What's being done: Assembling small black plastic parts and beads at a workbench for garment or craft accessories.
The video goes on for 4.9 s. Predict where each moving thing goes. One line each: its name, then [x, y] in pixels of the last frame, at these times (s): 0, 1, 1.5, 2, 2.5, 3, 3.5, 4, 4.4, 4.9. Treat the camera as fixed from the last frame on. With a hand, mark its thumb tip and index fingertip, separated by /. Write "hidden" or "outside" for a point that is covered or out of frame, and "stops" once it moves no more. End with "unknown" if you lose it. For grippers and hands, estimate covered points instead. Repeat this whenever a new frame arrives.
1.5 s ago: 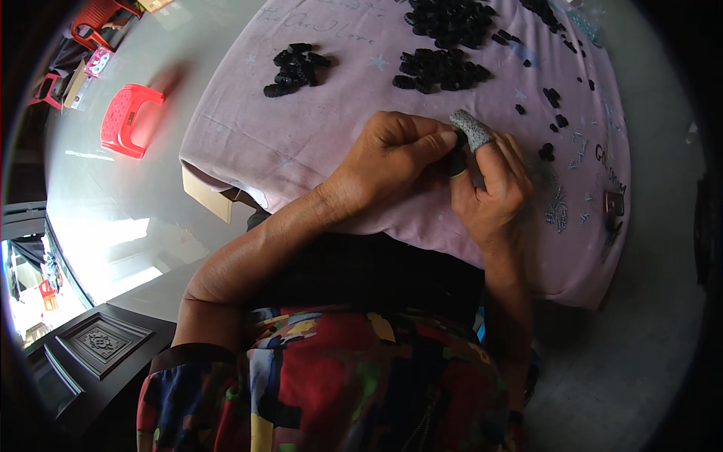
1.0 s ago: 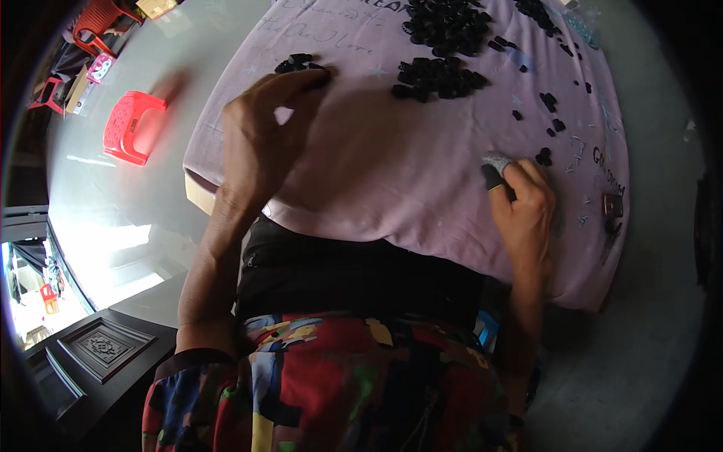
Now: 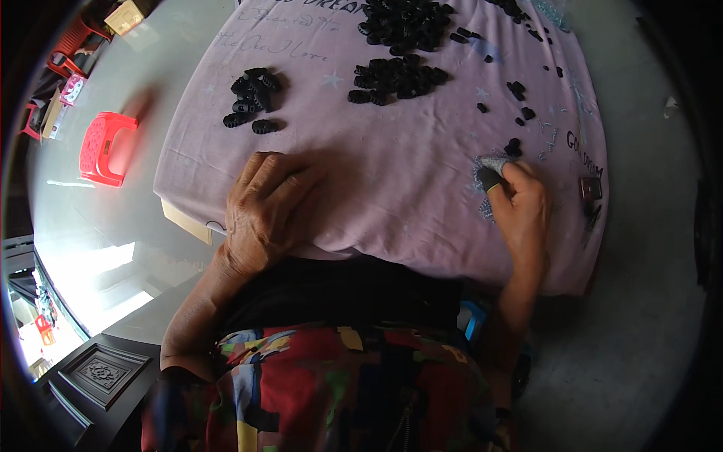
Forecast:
pile of small metal springs: [483, 192] [493, 175] [489, 177] [486, 169] [485, 171] [492, 171] [491, 167] [487, 164] [467, 160] [474, 168]
left hand: [305, 195]/[318, 170] [326, 242]/[337, 178] [328, 236]/[342, 177] [327, 236]/[340, 176] [327, 236]/[342, 176] [330, 235]/[340, 175] [331, 235]/[342, 175] [329, 234]/[339, 177] [333, 235]/[340, 176] [324, 241]/[332, 181]
right hand: [496, 177]/[498, 165] [488, 200]/[495, 190] [499, 196]/[502, 181] [501, 180]/[504, 165] [503, 183]/[504, 166] [518, 184]/[523, 174] [504, 191]/[520, 177] [484, 191]/[512, 161] [488, 183]/[501, 148] [525, 210]/[529, 198]

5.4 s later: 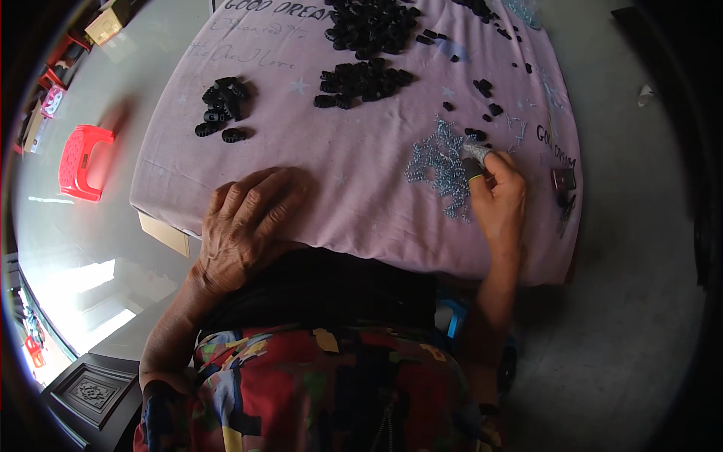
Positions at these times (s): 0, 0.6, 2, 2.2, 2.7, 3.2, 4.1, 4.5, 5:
black ribbed plastic cord lock: hidden hidden hidden hidden hidden hidden [386, 72] [404, 102] [401, 100]
left hand: [293, 244]/[300, 184] [295, 247]/[303, 184] [439, 157]/[433, 150] [436, 150]/[429, 147] [434, 145]/[436, 110] [394, 108]/[408, 90] [372, 88]/[393, 75] [393, 99]/[412, 87] [388, 95]/[400, 94]
right hand: [478, 172]/[478, 163] [464, 155]/[460, 142] [454, 166]/[450, 141] [451, 166]/[446, 139] [470, 145]/[467, 128] [465, 145]/[466, 132] [456, 102]/[447, 91] [427, 112]/[418, 96] [424, 116]/[418, 99]

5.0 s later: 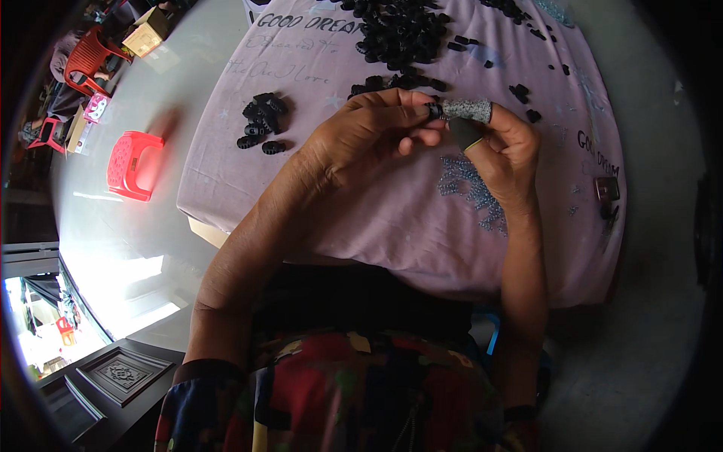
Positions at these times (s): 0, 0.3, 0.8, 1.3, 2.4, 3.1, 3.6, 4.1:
black ribbed plastic cord lock: [433, 111] [435, 124] [415, 99] [423, 108] [432, 122] stops
small black plastic insert: [434, 99] [434, 99] [434, 99] [438, 108] [447, 119] [440, 124] [440, 125] hidden
left hand: [420, 106]/[433, 104] [423, 120]/[434, 117] [399, 97]/[415, 97] [410, 105]/[424, 104] [425, 123]/[438, 119] [428, 128]/[437, 123] [429, 125]/[436, 124] [431, 128]/[437, 129]
right hand: [457, 126]/[450, 108] [457, 132]/[452, 118] [483, 106]/[479, 98] [453, 116]/[444, 105] [462, 121]/[450, 111] [456, 124]/[444, 118] [460, 129]/[449, 117] [454, 135]/[447, 121]

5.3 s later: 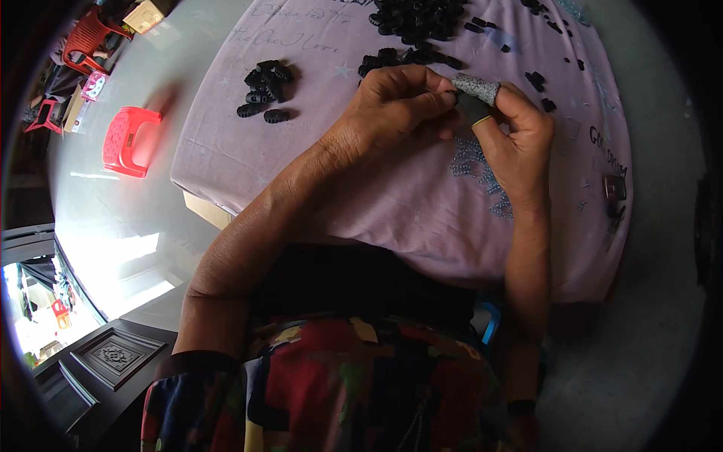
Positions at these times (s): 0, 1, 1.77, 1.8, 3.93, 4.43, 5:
black ribbed plastic cord lock: [454, 97] [461, 102] [456, 101] [454, 98] [311, 83] stops
pile of small metal springs: [478, 169] [478, 169] [478, 169] [478, 169] [462, 165] [492, 174] [492, 174]
left hand: [448, 95]/[455, 100] [455, 103]/[464, 112] [443, 102]/[448, 108] [433, 99]/[439, 102] unknown
right hand: [474, 104]/[473, 101] [465, 114]/[471, 85] [459, 118]/[465, 101] [459, 116]/[467, 101] [489, 161]/[494, 153] [536, 164]/[536, 156] [535, 147]/[539, 139]

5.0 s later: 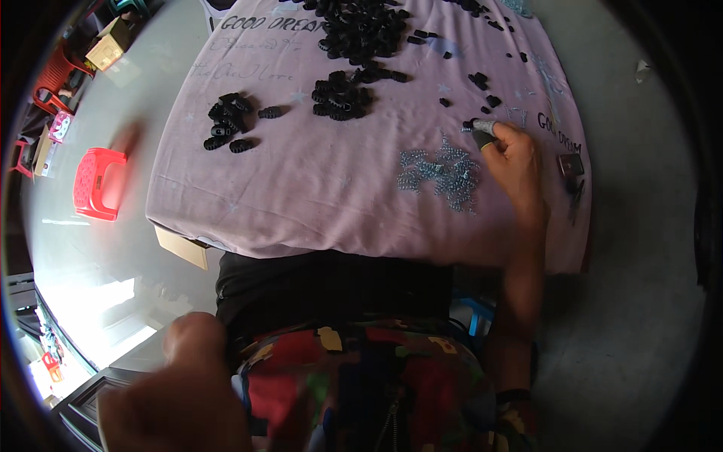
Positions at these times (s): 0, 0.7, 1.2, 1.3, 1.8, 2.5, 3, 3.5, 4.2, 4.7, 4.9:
pile of small metal springs: [443, 173] [443, 173] [419, 171] [424, 166] [433, 161] [439, 171] [444, 180] stops
left hand: outside [415, 210]/[423, 150] [365, 262]/[359, 180] [361, 263]/[353, 181] [307, 250]/[273, 179] [313, 150]/[315, 114] [324, 118]/[337, 97] [316, 129]/[319, 86] [292, 122]/[300, 106] [345, 143]/[356, 125] [343, 143]/[352, 114]
right hand: [481, 140]/[484, 132] [466, 148]/[463, 135] [445, 174]/[446, 159] [447, 175]/[448, 162] [441, 191]/[438, 184] [426, 161]/[422, 153] [425, 150]/[421, 134] [432, 152]/[430, 137] [430, 154]/[427, 139] stops

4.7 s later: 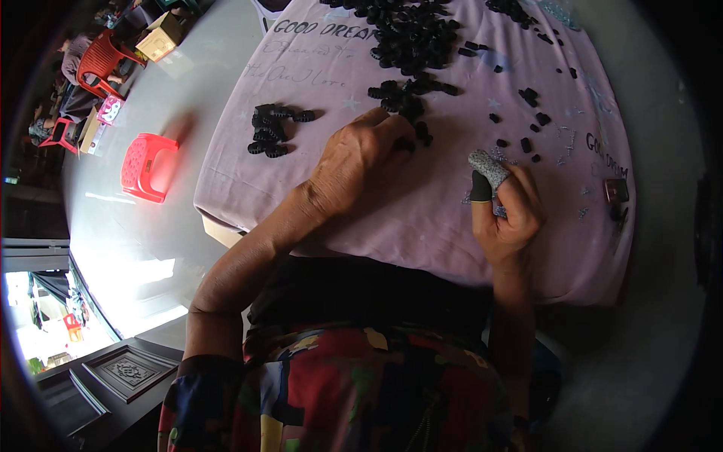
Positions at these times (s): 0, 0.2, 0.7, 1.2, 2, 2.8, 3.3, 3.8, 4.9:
black ribbed plastic cord lock: [403, 145] [402, 141] [415, 175] [422, 181] [402, 162] [421, 181] [424, 191] [426, 185] [429, 196]
small black plastic insert: [427, 140] [427, 140] [427, 140] [427, 140] [435, 145] [439, 177] [434, 189] [434, 183] hidden
left hand: [400, 153]/[411, 136] [398, 153]/[408, 126] [406, 170]/[426, 163] [410, 178]/[425, 168] [382, 161]/[409, 149] [409, 186]/[427, 171] [414, 196]/[428, 185] [416, 191]/[427, 179] [421, 201]/[427, 195]
right hand: [482, 174]/[480, 157] [480, 174]/[477, 159] [466, 185]/[459, 168] [451, 190]/[442, 178] [448, 146]/[450, 138] [451, 181]/[438, 164] [447, 190]/[435, 176] [446, 185]/[439, 176] [448, 197]/[437, 184]

